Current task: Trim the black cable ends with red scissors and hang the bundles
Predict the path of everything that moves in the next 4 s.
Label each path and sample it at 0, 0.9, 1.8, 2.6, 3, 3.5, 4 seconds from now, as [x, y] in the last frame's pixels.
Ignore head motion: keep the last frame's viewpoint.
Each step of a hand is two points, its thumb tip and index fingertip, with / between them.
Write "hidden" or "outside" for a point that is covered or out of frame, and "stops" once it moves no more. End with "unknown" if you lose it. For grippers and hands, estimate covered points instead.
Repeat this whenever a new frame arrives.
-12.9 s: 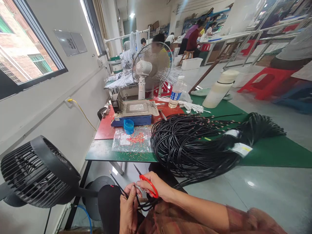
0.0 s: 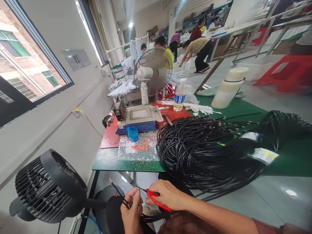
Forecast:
red-handled scissors: [154, 197] [150, 185] [149, 191] [150, 194] [148, 196] [150, 192] [150, 192]
left hand: [138, 190]/[139, 189] [140, 192]/[139, 189] [141, 195]/[144, 198] [140, 195]/[145, 200] [140, 196]/[141, 194] [141, 196]/[145, 196] [140, 195]/[144, 195]
right hand: [144, 201]/[159, 201] [139, 186]/[146, 194] [140, 191]/[145, 203] [140, 191]/[146, 206] [138, 201]/[150, 207] [140, 190]/[147, 202] [140, 193]/[147, 201]

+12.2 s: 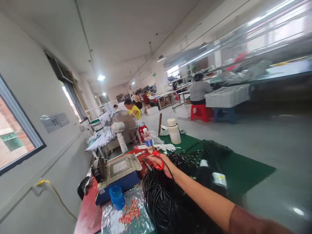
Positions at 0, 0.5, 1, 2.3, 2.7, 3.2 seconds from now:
red-handled scissors: [157, 160] [180, 226] outside outside outside outside
right hand: [148, 156]/[151, 162] outside/[178, 225] outside outside outside outside

